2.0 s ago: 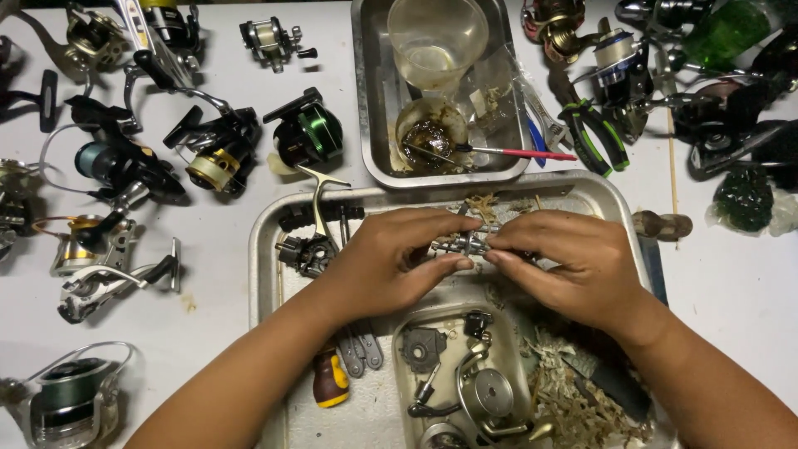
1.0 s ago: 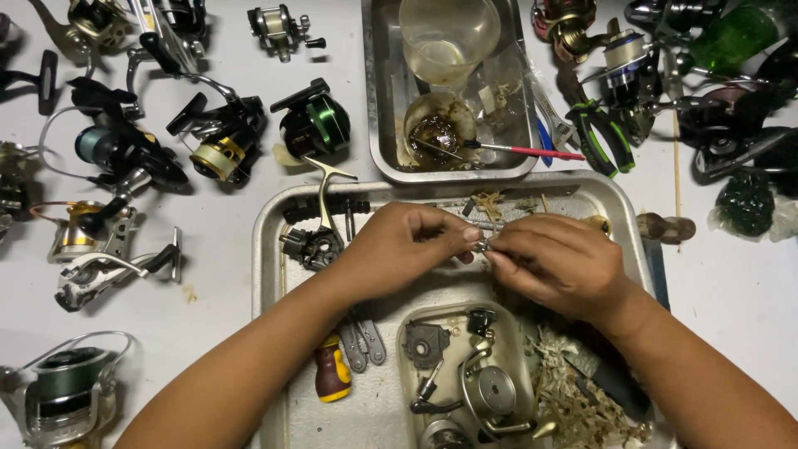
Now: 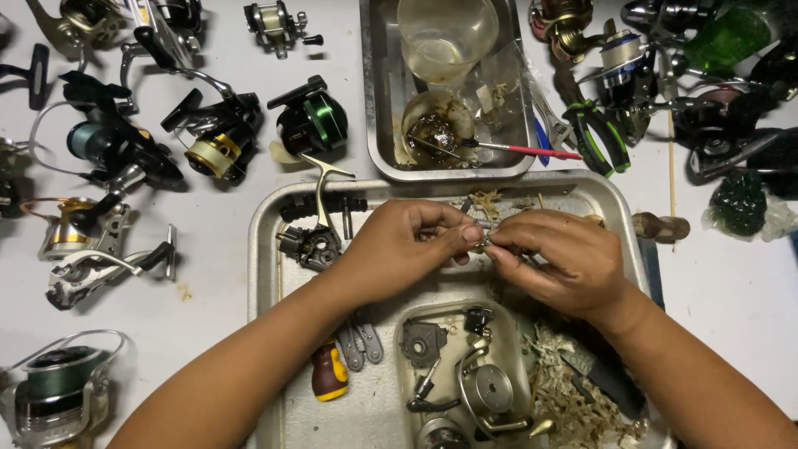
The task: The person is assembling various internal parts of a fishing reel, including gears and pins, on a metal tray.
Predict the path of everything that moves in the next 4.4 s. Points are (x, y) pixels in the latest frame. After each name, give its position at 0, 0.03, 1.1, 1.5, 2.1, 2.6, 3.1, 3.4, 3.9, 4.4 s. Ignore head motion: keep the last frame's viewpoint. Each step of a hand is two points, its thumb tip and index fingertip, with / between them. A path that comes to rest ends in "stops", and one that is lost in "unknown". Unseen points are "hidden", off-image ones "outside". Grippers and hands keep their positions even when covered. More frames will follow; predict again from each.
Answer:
small silver gear with shaft: (480, 239) (480, 239) (482, 233) (482, 233) (471, 212) (473, 219) (428, 167) (421, 161) (424, 170) (431, 180)
pink-handled brush: hidden hidden hidden hidden (628, 272) (628, 272) (628, 272) (628, 272) (628, 272) (611, 278)
left hand: (476, 230)/(482, 230) (476, 229)/(482, 231) (478, 244)/(481, 225) (470, 228)/(477, 225) (466, 228)/(472, 201) (472, 241)/(478, 203) (423, 174)/(439, 167) (407, 164)/(429, 153) (420, 184)/(428, 156) (427, 198)/(432, 165)
right hand: (490, 244)/(493, 241) (491, 245)/(493, 241) (500, 247)/(500, 240) (501, 251)/(503, 248) (556, 365)/(537, 353) (491, 235)/(494, 219) (494, 233)/(463, 192) (481, 212)/(455, 191) (667, 196)/(657, 190) (613, 282)/(602, 271)

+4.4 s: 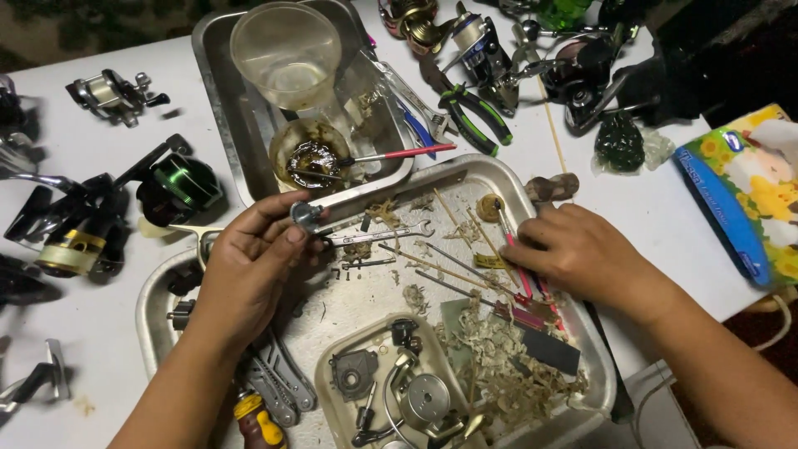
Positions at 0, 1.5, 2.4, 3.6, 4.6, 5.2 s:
small silver gear with shaft: (305, 216) (327, 230) (333, 234) (340, 248) (340, 253) (344, 246)
pink-handled brush: (515, 253) (528, 160) (401, 271) (414, 246) (424, 199) (422, 193)
left hand: (303, 237)/(306, 199) (327, 253)/(327, 216) (339, 252)/(332, 219) (349, 267)/(342, 231) (349, 273)/(348, 239) (350, 271)/(343, 234)
right hand: (525, 254)/(509, 247) (519, 169)/(517, 177) (396, 261)/(389, 251) (402, 243)/(400, 235) (421, 207)/(421, 200) (427, 199)/(419, 187)

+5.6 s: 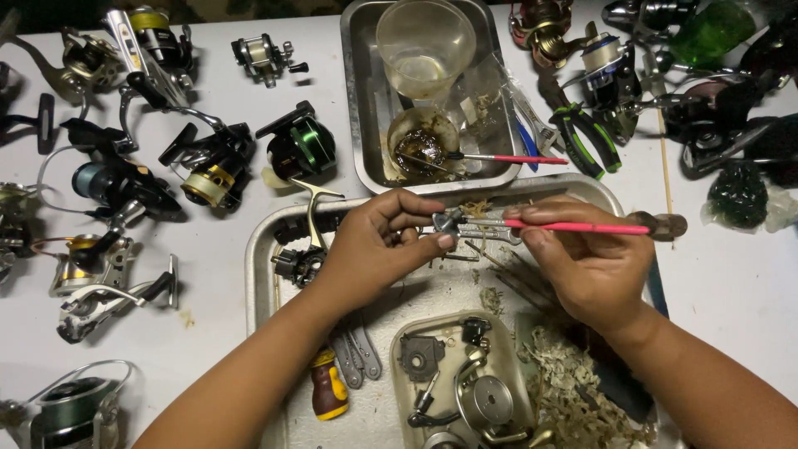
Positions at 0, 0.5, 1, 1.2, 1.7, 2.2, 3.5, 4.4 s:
pink-handled brush: (555, 226) (558, 201) (556, 228) (557, 222) (561, 212) stops
right hand: (529, 229)/(529, 217) (539, 206)/(534, 196) (532, 233)/(533, 221) (537, 227)/(538, 212) (542, 216)/(538, 208) (541, 212)/(536, 204) (549, 211)/(546, 204) (547, 212)/(542, 204)

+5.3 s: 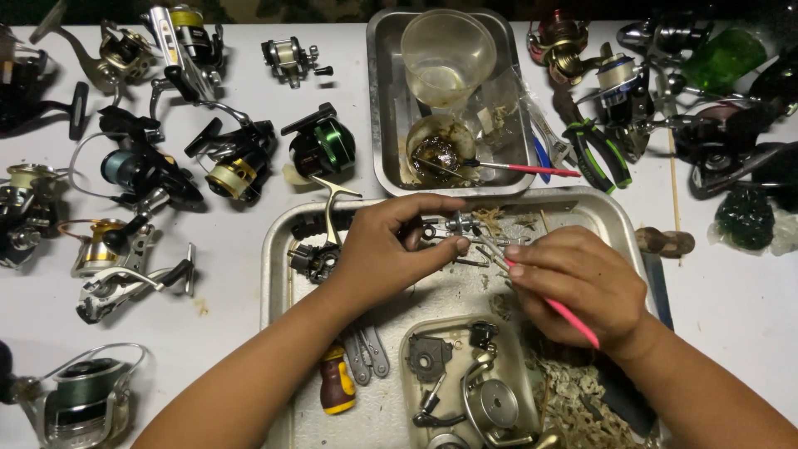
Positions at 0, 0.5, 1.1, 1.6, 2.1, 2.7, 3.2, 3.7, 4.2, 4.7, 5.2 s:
small silver gear with shaft: (460, 224) (457, 218) (458, 231) (456, 226) (451, 223) (452, 224) (448, 213) (431, 188) (423, 180) (418, 178) (426, 184)
pink-handled brush: (539, 291) (537, 290) (549, 286) (693, 212) (627, 310) (624, 313) (620, 309) hidden hidden hidden hidden
small metal bushing ring: hidden hidden hidden hidden hidden hidden hidden (413, 217) (431, 218) (449, 219) (463, 216)
left hand: (464, 243)/(463, 210) (454, 232)/(456, 201) (444, 221)/(469, 222) (448, 228)/(470, 217) (443, 227)/(460, 212) (444, 226)/(461, 211) (439, 219)/(456, 204) (415, 186)/(437, 186) (405, 179)/(435, 170) (399, 173)/(430, 166) (406, 180)/(438, 171)
right hand: (515, 279)/(515, 272) (518, 285)/(513, 283) (524, 283)/(518, 277) (653, 210)/(655, 199) (620, 314)/(618, 297) (614, 313)/(612, 293) (621, 309)/(609, 292) (564, 254)/(559, 241) (414, 223)/(416, 207) (465, 222)/(452, 220) (471, 213)/(463, 210)

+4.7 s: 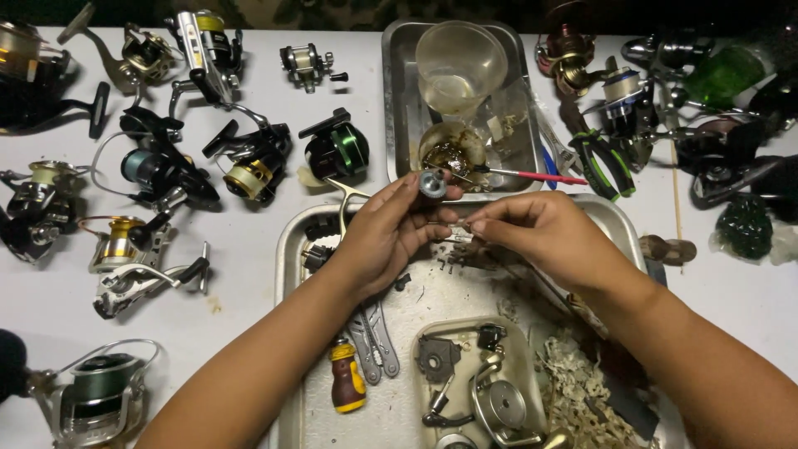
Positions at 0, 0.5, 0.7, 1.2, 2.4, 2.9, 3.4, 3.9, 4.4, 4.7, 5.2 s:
small silver gear with shaft: (431, 185) (439, 191) (443, 194) (448, 198) (370, 165) (322, 223) (404, 246) (403, 242) (400, 251) stops
small metal bushing ring: (463, 226) (475, 222) (480, 225) (481, 222) (477, 227) (434, 237) (480, 230) stops
left hand: (414, 179)/(443, 173) (421, 187)/(451, 178) (428, 192)/(450, 180) (440, 203)/(451, 182) (369, 186)/(364, 154) (327, 251)/(310, 221) (407, 265)/(396, 240) (405, 262)/(396, 245) (395, 275)/(389, 265) (319, 240)/(322, 226) (349, 240)/(319, 234)
right hand: (479, 229)/(465, 227) (483, 220)/(476, 217) (485, 220)/(478, 217) (494, 221)/(495, 213) (492, 219)/(487, 208) (442, 230)/(431, 222) (491, 226)/(480, 211) (496, 221)/(488, 206) (496, 220)/(486, 206) (493, 224)/(485, 208) (490, 234)/(482, 218)

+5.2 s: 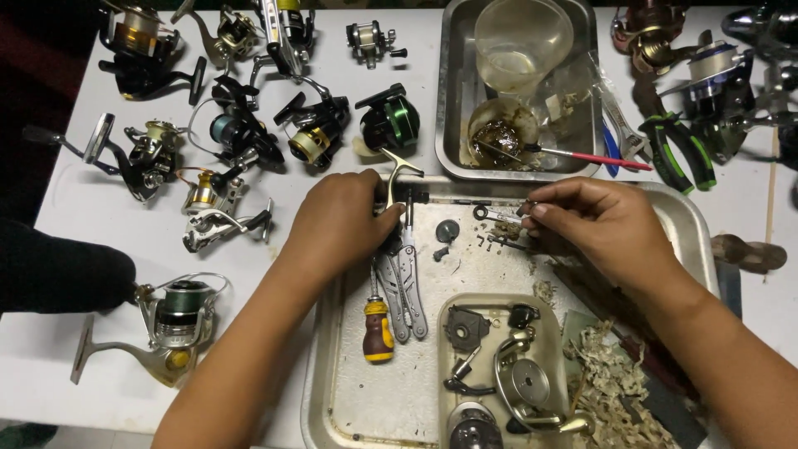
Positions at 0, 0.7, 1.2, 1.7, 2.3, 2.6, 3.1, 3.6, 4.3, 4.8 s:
small metal bushing ring: (525, 208) (529, 207) (537, 202) (543, 200) (545, 195) (564, 200) (570, 207) (556, 206) (542, 194) (541, 199)
black reel body with gold foot: (385, 224) (379, 214) (483, 174) (490, 209) (498, 218) (500, 221) (499, 222) (498, 226) (501, 226) (494, 222)
left hand: (398, 210)/(372, 203) (389, 194)/(366, 204) (479, 122)/(477, 135) (491, 163)/(495, 173) (497, 173)/(502, 181) (497, 176)/(507, 184) (496, 177)/(513, 184) (499, 179)/(519, 182) (519, 198)/(525, 189) (507, 188)/(518, 184)
right hand: (537, 215)/(531, 199) (540, 216)/(532, 190) (548, 214)/(543, 187) (544, 209)/(545, 190) (547, 206)/(544, 193) (573, 209)/(564, 190) (578, 212)/(562, 198) (564, 212)/(558, 196) (542, 211)/(540, 199) (539, 218)/(542, 193)

